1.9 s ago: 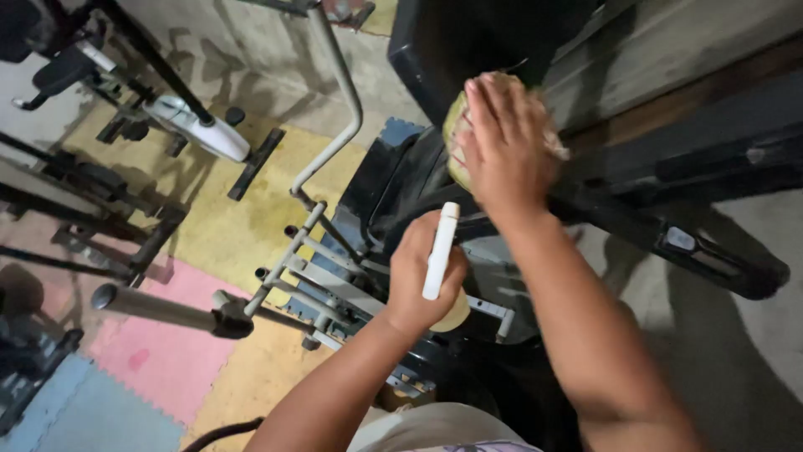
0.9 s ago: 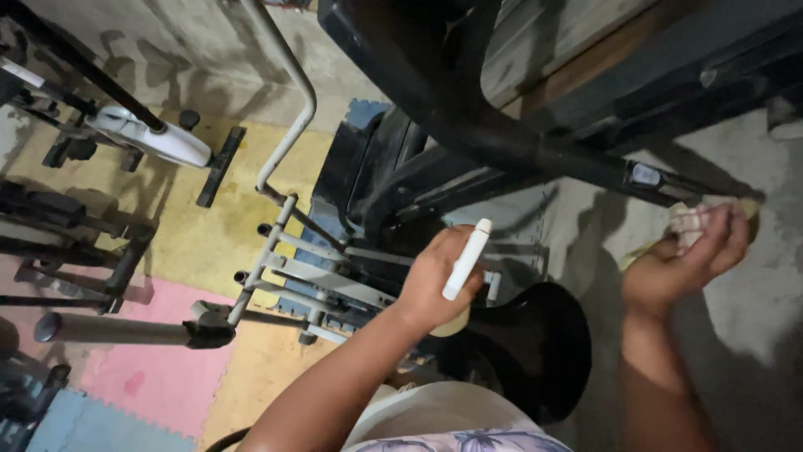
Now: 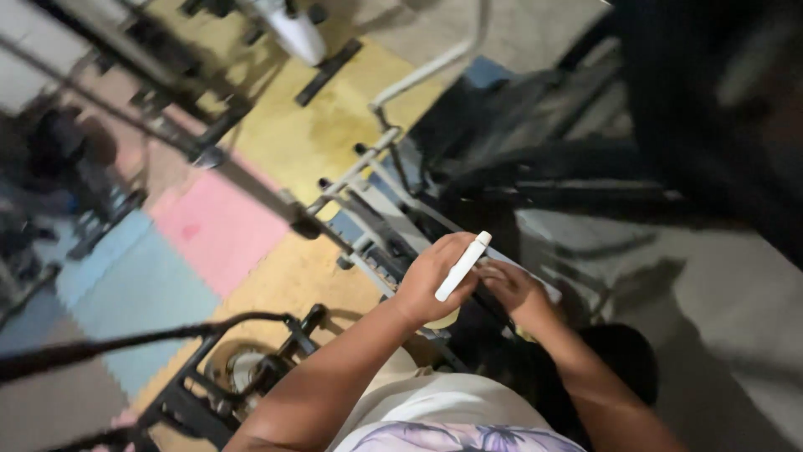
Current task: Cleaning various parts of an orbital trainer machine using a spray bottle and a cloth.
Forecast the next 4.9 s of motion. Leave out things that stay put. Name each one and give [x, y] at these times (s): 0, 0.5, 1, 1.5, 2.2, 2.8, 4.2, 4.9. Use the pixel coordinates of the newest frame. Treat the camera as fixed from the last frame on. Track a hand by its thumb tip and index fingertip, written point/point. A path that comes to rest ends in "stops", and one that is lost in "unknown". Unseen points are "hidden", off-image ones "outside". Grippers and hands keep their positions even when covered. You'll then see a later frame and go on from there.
spray bottle with white nozzle: [453, 284] [333, 307] [301, 328] [256, 373] outside outside outside outside
checkered cloth with dark backing: [499, 289] [383, 227] [353, 247] [308, 325] [267, 365] [243, 394] [153, 358] [43, 391]
left hand: [472, 279]/[480, 247] [348, 289]/[333, 257] [313, 308]/[293, 276] [259, 350]/[228, 327] outside outside outside outside
right hand: [487, 284]/[483, 270] [388, 213]/[385, 179] [343, 257]/[357, 213] [322, 331]/[290, 303] [262, 358]/[249, 335] [235, 384]/[214, 366] [150, 345]/[132, 332] [25, 385]/[21, 316]

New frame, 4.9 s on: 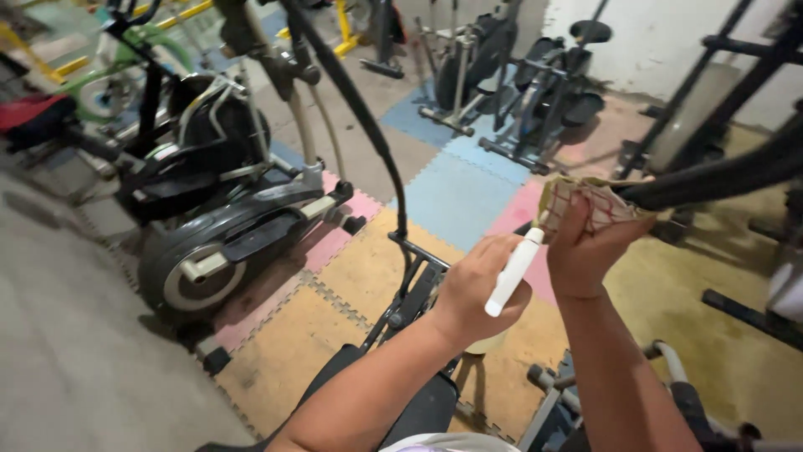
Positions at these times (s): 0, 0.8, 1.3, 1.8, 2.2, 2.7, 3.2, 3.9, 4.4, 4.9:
spray bottle with white nozzle: [503, 293] [530, 272] [613, 241] [620, 237] [527, 286] [481, 305] [477, 304] [463, 312] [426, 337] [388, 345]
checkered cloth with dark backing: [587, 208] [586, 189] outside outside [618, 208] [557, 222] [542, 222] [528, 239] [483, 319] [462, 329]
left hand: [519, 280]/[525, 241] [542, 270]/[562, 222] [632, 242]/[658, 184] [641, 242]/[659, 175] [542, 278]/[561, 237] [504, 293]/[506, 253] [497, 292]/[496, 254] [487, 299]/[487, 262] [455, 318]/[455, 285] [406, 322]/[404, 294]
right hand: [582, 194]/[682, 184] [587, 190]/[608, 181] outside outside [610, 195]/[647, 199] [555, 214]/[607, 209] [536, 220]/[586, 214] [522, 235]/[545, 228] [483, 292]/[476, 293] [469, 295]/[451, 301]

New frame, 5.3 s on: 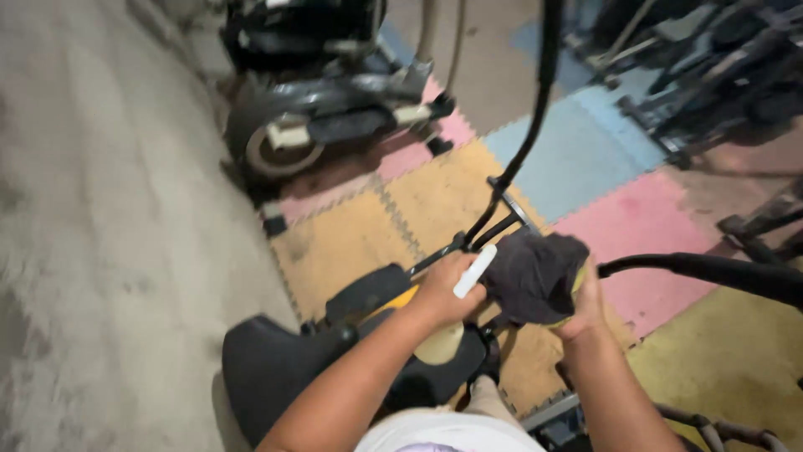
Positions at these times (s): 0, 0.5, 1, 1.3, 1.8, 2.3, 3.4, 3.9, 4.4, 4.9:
spray bottle with white nozzle: [457, 306] [387, 333] [412, 318] [445, 316] [480, 309] [493, 301] [480, 299] [485, 292] [502, 301] [511, 308]
checkered cloth with dark backing: [537, 279] [518, 256] [466, 261] [506, 276] [546, 298] [574, 271] [498, 266] [527, 215] [543, 259] [582, 345]
left hand: [481, 287]/[481, 261] [405, 309]/[396, 283] [433, 299]/[428, 280] [465, 300]/[465, 283] [499, 288]/[497, 278] [510, 281]/[500, 273] [489, 286]/[480, 267] [494, 282]/[487, 261] [510, 293]/[502, 270] [522, 303]/[524, 274]
right hand: [587, 247]/[545, 239] [530, 252]/[520, 228] [487, 232]/[460, 228] [530, 266]/[512, 256] [558, 293]/[556, 288] [571, 273]/[575, 256] [493, 292]/[484, 268] [523, 218]/[534, 204] [552, 277]/[551, 248] [580, 343]/[587, 321]

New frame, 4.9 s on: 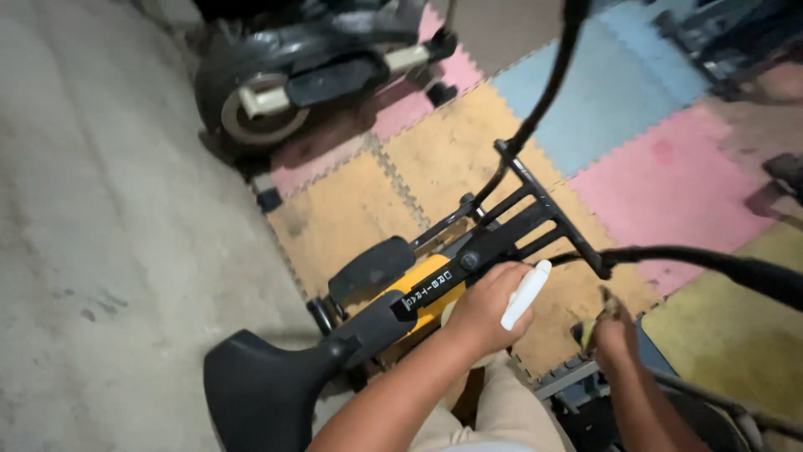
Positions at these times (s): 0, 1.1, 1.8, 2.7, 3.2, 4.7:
spray bottle with white nozzle: [516, 311] outside outside [513, 324] [408, 295] [460, 109]
checkered cloth with dark backing: [597, 321] outside outside [568, 232] [489, 233] [574, 59]
left hand: [528, 306]/[531, 270] outside outside [545, 298]/[545, 247] [432, 277]/[436, 222] [482, 68]/[482, 44]
right hand: [596, 321]/[604, 294] outside outside [598, 212]/[577, 206] [516, 220]/[499, 213] [624, 34]/[594, 26]

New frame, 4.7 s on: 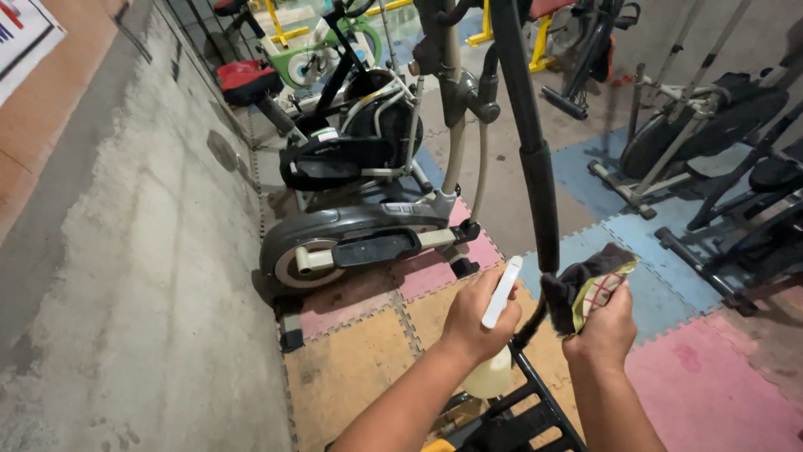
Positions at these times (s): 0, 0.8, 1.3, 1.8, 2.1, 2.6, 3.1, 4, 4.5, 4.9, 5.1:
spray bottle with white nozzle: [493, 326] [485, 308] [496, 302] [482, 294] [474, 290] [470, 284] [450, 304] [370, 423] outside outside outside
checkered cloth with dark backing: [587, 289] [537, 242] [549, 250] [498, 118] [537, 198] [496, 109] [523, 153] [468, 335] [342, 411] outside outside
left hand: [511, 301]/[511, 282] [497, 286]/[499, 256] [509, 282]/[512, 255] [491, 272]/[491, 240] [482, 269]/[479, 238] [481, 261]/[480, 224] [459, 282]/[459, 249] [376, 391]/[364, 365] outside outside outside
right hand: [626, 279]/[601, 269] [529, 241]/[566, 223] [564, 234]/[538, 224] [496, 131]/[529, 81] [526, 204]/[559, 179] [498, 107]/[527, 61] [508, 159]/[547, 134] [471, 331]/[468, 317] [355, 421]/[346, 401] outside outside

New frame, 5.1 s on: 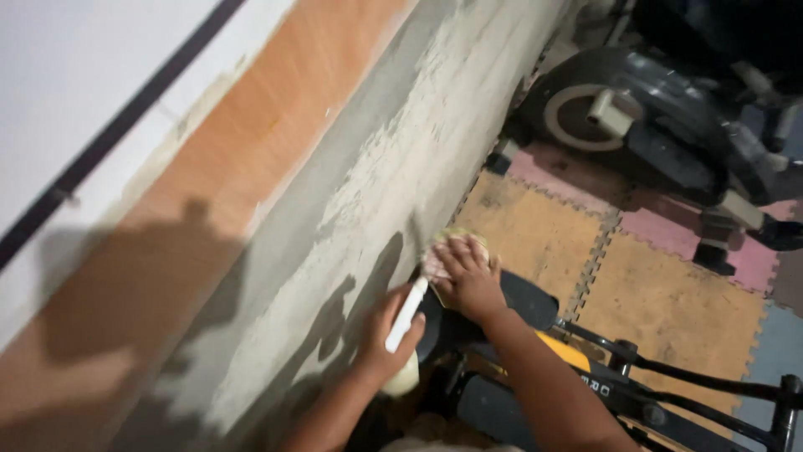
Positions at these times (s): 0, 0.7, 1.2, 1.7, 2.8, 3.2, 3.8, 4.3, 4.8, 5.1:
spray bottle with white nozzle: [401, 338] [526, 337] [540, 389] [522, 430] [413, 367] [404, 356] [398, 371] [381, 343] [412, 321] [425, 325]
checkered cloth with dark backing: [454, 260] [545, 331] [611, 358] [588, 386] [537, 317] [515, 305] [529, 295] [445, 308] [471, 308] [502, 339]
left hand: [419, 316]/[414, 287] [557, 327]/[567, 291] [575, 384]/[567, 330] [548, 428]/[528, 362] [444, 339]/[438, 329] [431, 330]/[426, 327] [421, 345]/[411, 338] [396, 324]/[393, 301] [422, 306]/[414, 276] [442, 309]/[438, 279]
right hand: [434, 287]/[431, 253] [549, 352]/[548, 328] [656, 342]/[603, 335] [623, 370]/[587, 359] [575, 308]/[548, 293] [545, 294]/[522, 284] [541, 292]/[529, 287] [411, 329]/[404, 293] [460, 325]/[461, 293] [516, 372]/[508, 344]

